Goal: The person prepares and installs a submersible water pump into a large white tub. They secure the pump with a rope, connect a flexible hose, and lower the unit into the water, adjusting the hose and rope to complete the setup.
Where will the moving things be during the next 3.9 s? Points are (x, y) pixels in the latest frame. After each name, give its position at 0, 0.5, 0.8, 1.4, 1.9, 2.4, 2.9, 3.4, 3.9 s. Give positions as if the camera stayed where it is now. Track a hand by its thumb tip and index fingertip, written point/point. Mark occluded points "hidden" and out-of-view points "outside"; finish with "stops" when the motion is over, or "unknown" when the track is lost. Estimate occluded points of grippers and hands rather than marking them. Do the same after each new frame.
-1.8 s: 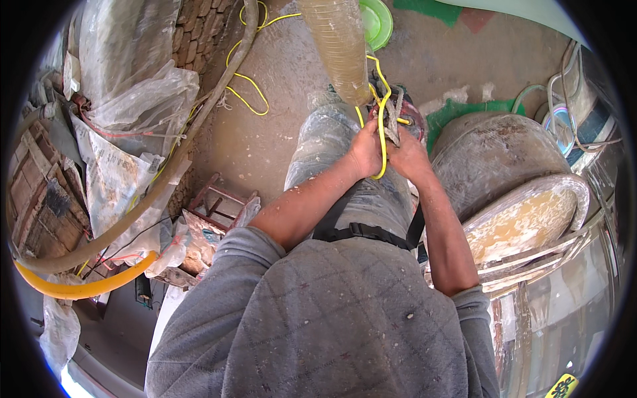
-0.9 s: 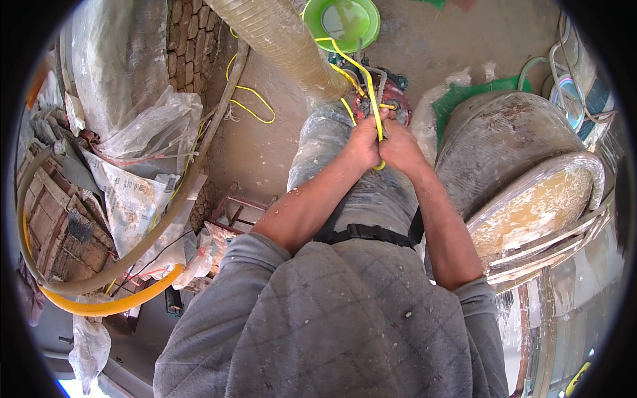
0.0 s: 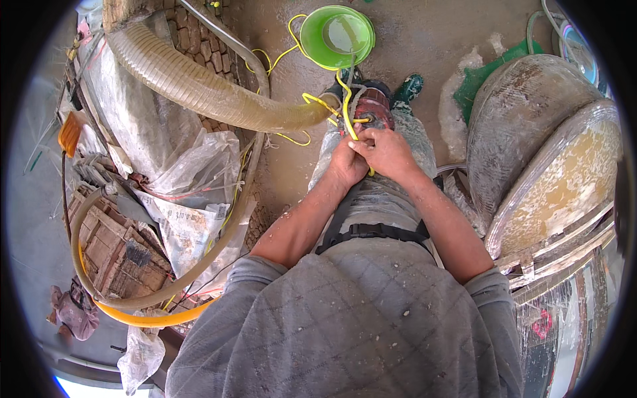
red submersible water pump: (370, 109) (363, 118) (361, 118) (368, 114) (380, 115) (377, 118) (362, 138) (341, 167) (326, 183)
yellow power cable: (346, 107) (421, 89) (409, 102) (395, 95) (398, 94) (386, 81) (382, 84) (279, 153) (258, 121)
gray rope: (354, 101) (334, 122) (330, 121) (346, 132) (353, 123) (353, 123) (349, 125) (325, 142) (298, 150)
left hand: (356, 123)/(367, 126) (338, 134)/(347, 135) (335, 132)/(343, 135) (345, 130)/(357, 135) (324, 130)/(372, 125) (328, 133)/(368, 130) (344, 164)/(346, 164) (314, 206)/(322, 207) (263, 236)/(273, 249)
right hand: (355, 147)/(362, 139) (425, 126)/(428, 118) (412, 148)/(423, 136) (379, 169)/(372, 137) (347, 154)/(364, 135) (355, 143)/(363, 138) (402, 102)/(405, 107) (357, 106)/(361, 117) (357, 115)/(374, 110)

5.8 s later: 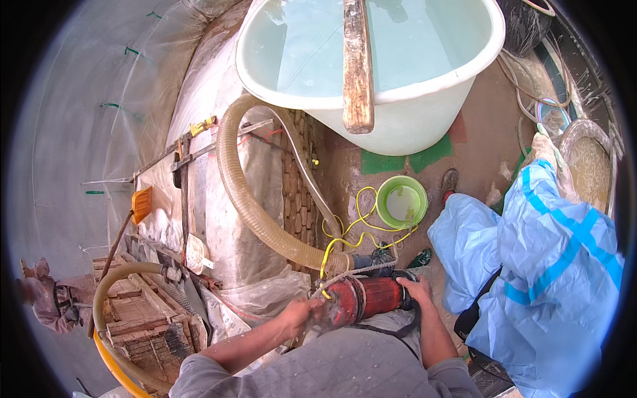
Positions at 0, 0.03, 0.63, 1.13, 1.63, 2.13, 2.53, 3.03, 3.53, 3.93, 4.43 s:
red submersible water pump: (362, 298) (364, 298) (367, 299) (361, 293) (363, 291) (365, 295) (375, 295) (370, 299) (362, 296) stops
left hand: (322, 300)/(318, 308) (322, 299)/(319, 307) (328, 300)/(325, 307) (318, 293)/(316, 296) (321, 293)/(320, 294) (324, 297)/(323, 299) (338, 298)/(337, 302) (332, 300)/(330, 305) (324, 297)/(322, 301) stops

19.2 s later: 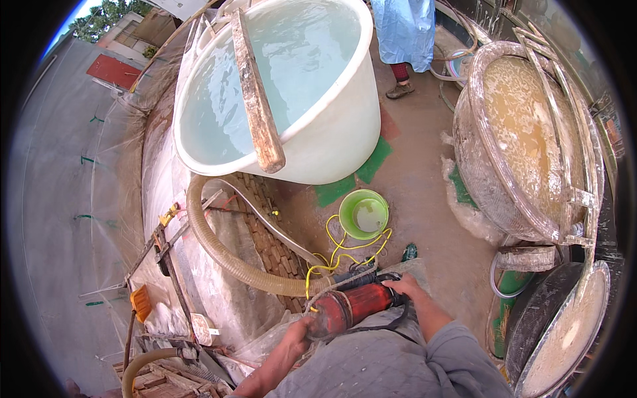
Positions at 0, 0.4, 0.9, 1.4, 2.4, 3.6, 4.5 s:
yellow power cable: (323, 268) (323, 268) (323, 266) (324, 267) (321, 267) (317, 269) (314, 279)
gray rope: (340, 284) (340, 284) (341, 283) (339, 282) (339, 283) (334, 286) (325, 299)
left hand: (314, 321)/(314, 320) (318, 318)/(317, 321) (314, 319)/(314, 321) (312, 319)/(311, 320) (314, 318)/(315, 318) (315, 318)/(314, 322) (324, 328)/(325, 329)
right hand: (385, 283)/(403, 278) (388, 283)/(405, 275) (387, 282)/(406, 276) (385, 283)/(403, 278) (386, 283)/(404, 277) (379, 279)/(398, 276) (372, 278)/(362, 289)

